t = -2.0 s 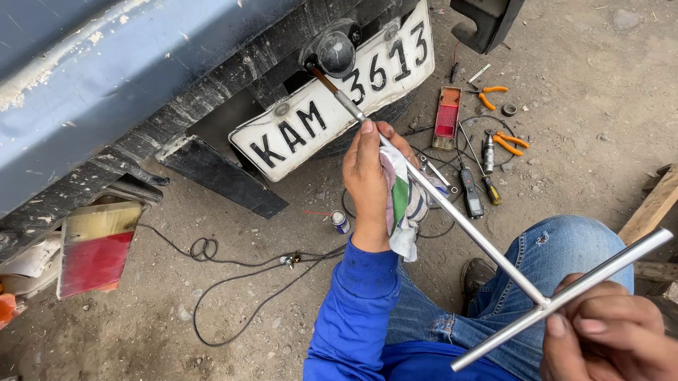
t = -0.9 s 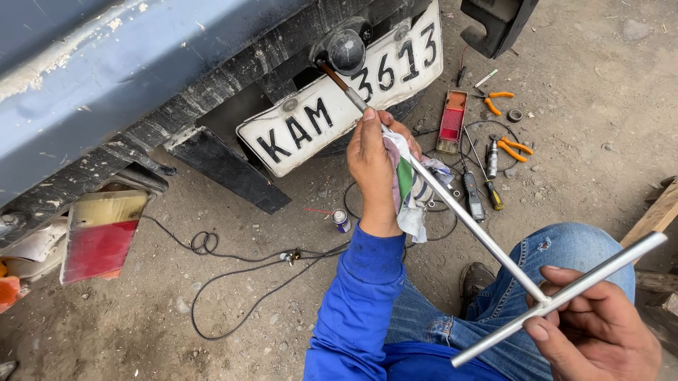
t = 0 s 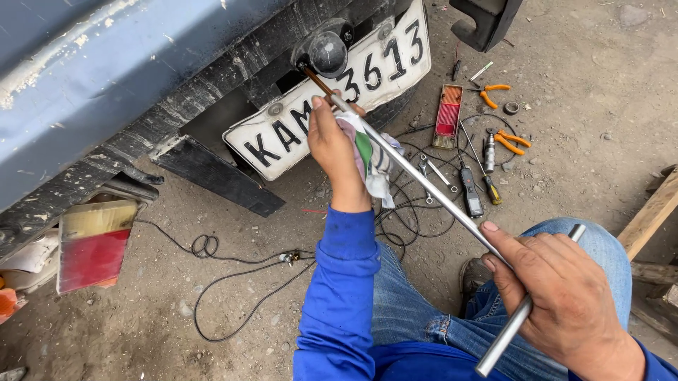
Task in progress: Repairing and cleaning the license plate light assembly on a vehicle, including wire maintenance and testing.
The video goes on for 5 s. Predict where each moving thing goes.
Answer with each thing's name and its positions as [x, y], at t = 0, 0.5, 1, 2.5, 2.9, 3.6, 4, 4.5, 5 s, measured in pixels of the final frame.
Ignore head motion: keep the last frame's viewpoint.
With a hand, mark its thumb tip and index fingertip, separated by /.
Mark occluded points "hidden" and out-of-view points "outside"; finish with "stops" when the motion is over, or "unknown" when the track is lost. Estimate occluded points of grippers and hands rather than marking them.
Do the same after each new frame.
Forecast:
T-handle socket wrench: [434, 193] [453, 174] [554, 183] [417, 205] stops
white, purple and green rag: [371, 159] [343, 131] [337, 125] [345, 119] [347, 119] [348, 126] [350, 134] [354, 134] [288, 138]
left hand: [318, 103]/[337, 96] [303, 82]/[299, 73] [300, 75]/[295, 73] [303, 77]/[295, 80] [303, 73]/[298, 82] [302, 75]/[300, 83] [308, 88]/[307, 95] [311, 97]/[306, 81] [343, 72]/[310, 61]
right hand: [488, 262]/[485, 225] [519, 251]/[516, 222] outside/[672, 232] [384, 80]/[384, 66] [354, 37]/[351, 30] [346, 41]/[348, 35] [351, 51]/[351, 44] [349, 42]/[350, 40] [355, 44]/[343, 38]

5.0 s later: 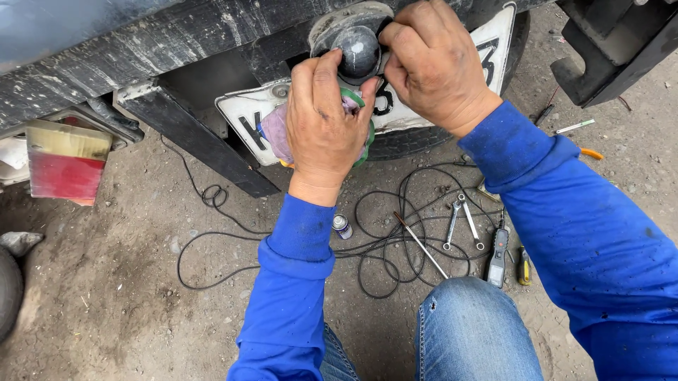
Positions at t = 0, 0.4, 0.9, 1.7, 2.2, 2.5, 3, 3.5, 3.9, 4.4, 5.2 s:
white, purple and green rag: [280, 132] [282, 133] [288, 138] [375, 137] [374, 138] [372, 139] [374, 143] [375, 147] [387, 203] [410, 249] [362, 323]
left hand: [372, 77]/[336, 51] [371, 78]/[335, 52] [371, 77]/[335, 56] [372, 76]/[336, 56] [373, 79]/[337, 58] [372, 77]/[336, 57] [372, 80]/[337, 59] [370, 83]/[332, 64] [364, 146]/[341, 108] [409, 195]/[404, 135] [387, 274]/[392, 231]
right hand: [403, 47]/[388, 36] [391, 37]/[397, 36] [392, 42]/[394, 35] [393, 36]/[400, 24] [390, 43]/[389, 31] [393, 42]/[398, 38] [396, 43]/[398, 39] [413, 58]/[407, 50] [396, 108]/[396, 102] [402, 153]/[404, 146] [602, 41]/[603, 50]

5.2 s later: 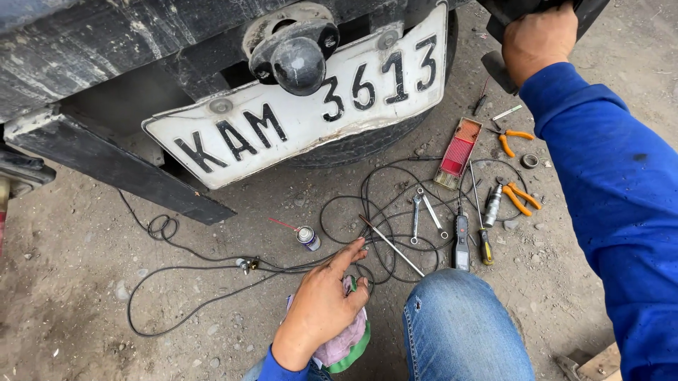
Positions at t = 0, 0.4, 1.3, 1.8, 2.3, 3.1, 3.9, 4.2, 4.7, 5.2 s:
white, purple and green rag: [344, 341] [334, 348] [323, 297] [328, 308] [357, 319] [352, 326] [367, 325] [399, 324] [409, 327] [459, 303]
small wooden stool: [599, 367] [599, 367] [599, 367] outside outside outside hidden hidden hidden hidden
left hand: [362, 284]/[360, 238] [350, 289]/[350, 246] [333, 258]/[341, 231] [340, 269]/[342, 262] [379, 277]/[381, 269] [366, 288]/[367, 287] [386, 285]/[388, 284] [409, 276]/[412, 277] [360, 263]/[381, 213] outside/[439, 279]
right hand: [521, 34]/[523, 42] [515, 46]/[515, 58] [572, 335]/[568, 334] outside outside outside unknown

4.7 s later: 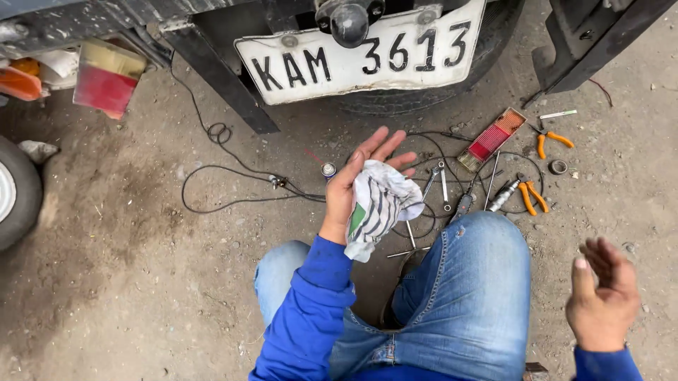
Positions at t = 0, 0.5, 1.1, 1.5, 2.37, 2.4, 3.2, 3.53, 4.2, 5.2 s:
white, purple and green rag: [379, 204] [410, 186] [352, 67] [357, 49] [359, 79] [359, 80] [310, 76] [310, 74] [342, 102] [341, 125]
domed license plate light cover: [349, 22] [349, 22] [355, 20] [353, 14] [351, 48] [352, 50] [361, 69] [364, 68] [368, 65] outside
left hand: [360, 152]/[386, 128] [384, 208]/[403, 170] [349, 20]/[342, 61] [363, 7]/[344, 18] [360, 70]/[330, 41] [360, 72]/[330, 42] [362, 89]/[340, 60] [362, 86]/[339, 58] [371, 95]/[338, 68] [350, 121]/[340, 95]
right hand: [573, 267]/[596, 250] [442, 147]/[432, 138] outside/[386, 13] [380, 25]/[392, 7] [380, 56]/[385, 32] [380, 57]/[385, 32] [388, 80]/[386, 59] [391, 82]/[397, 46] [377, 89]/[387, 29] outside

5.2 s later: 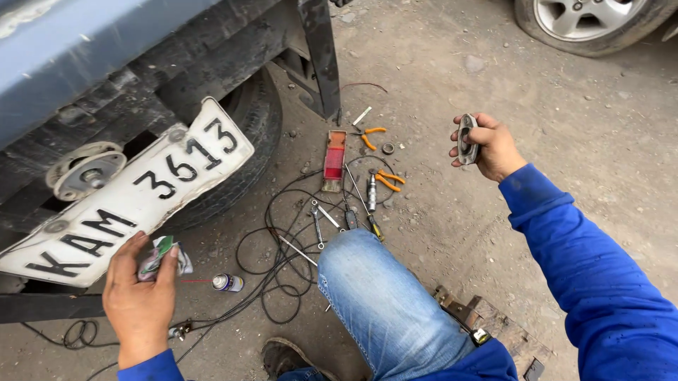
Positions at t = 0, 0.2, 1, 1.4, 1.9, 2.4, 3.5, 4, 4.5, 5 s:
white, purple and green rag: [164, 259] [156, 268] [158, 271] [158, 271] [159, 273] [157, 273] hidden hidden outside [136, 280]
domed license plate light cover: [466, 140] [500, 144] [524, 141] [504, 150] [496, 153] [478, 146] [339, 194] [323, 186] stops
left hand: [171, 250]/[143, 238] [160, 257]/[130, 245] [160, 259]/[131, 248] stops
right hand: [465, 139]/[455, 122] [492, 144]/[488, 129] [531, 141]/[496, 134] [512, 144]/[473, 148] [501, 146]/[466, 154] [481, 155]/[471, 154] [339, 194]/[342, 197] [329, 195]/[327, 184] [337, 181]/[339, 182] [358, 197]/[355, 188]

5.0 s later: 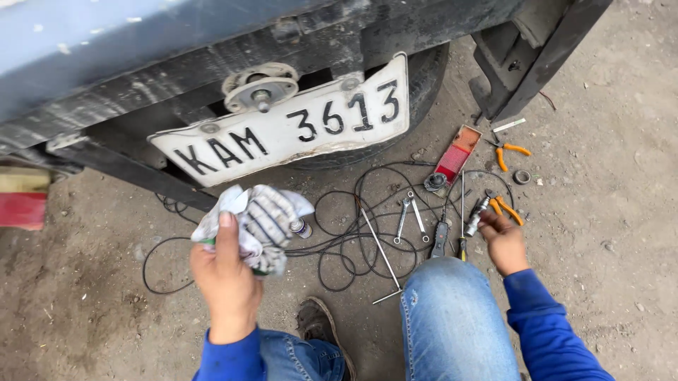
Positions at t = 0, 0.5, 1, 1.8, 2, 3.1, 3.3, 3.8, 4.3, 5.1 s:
white, purple and green rag: [257, 224] [280, 231] [272, 167] [276, 165] [279, 170] [287, 166] [292, 166] [292, 189] [255, 191] [230, 188]
oval lamp base with bulb: [261, 95] [261, 95] [261, 95] [274, 98] [282, 100] [281, 102] [284, 99] [279, 90] [274, 88] [291, 77]
left hand: [226, 212]/[239, 209] [226, 223]/[269, 199] [225, 122]/[220, 112] [254, 121]/[247, 116] [260, 127]/[254, 123] [264, 119]/[262, 106] [264, 123]/[260, 107] [275, 142]/[271, 134] [324, 141]/[307, 112] [278, 112]/[264, 89]
right hand: [478, 225]/[479, 213] [301, 286]/[284, 235] [297, 118]/[303, 99] [301, 99]/[306, 81] [310, 101]/[314, 81] [293, 114]/[293, 108] [302, 112]/[298, 108] [318, 92]/[310, 104] [297, 106]/[298, 104] [329, 91]/[326, 96]

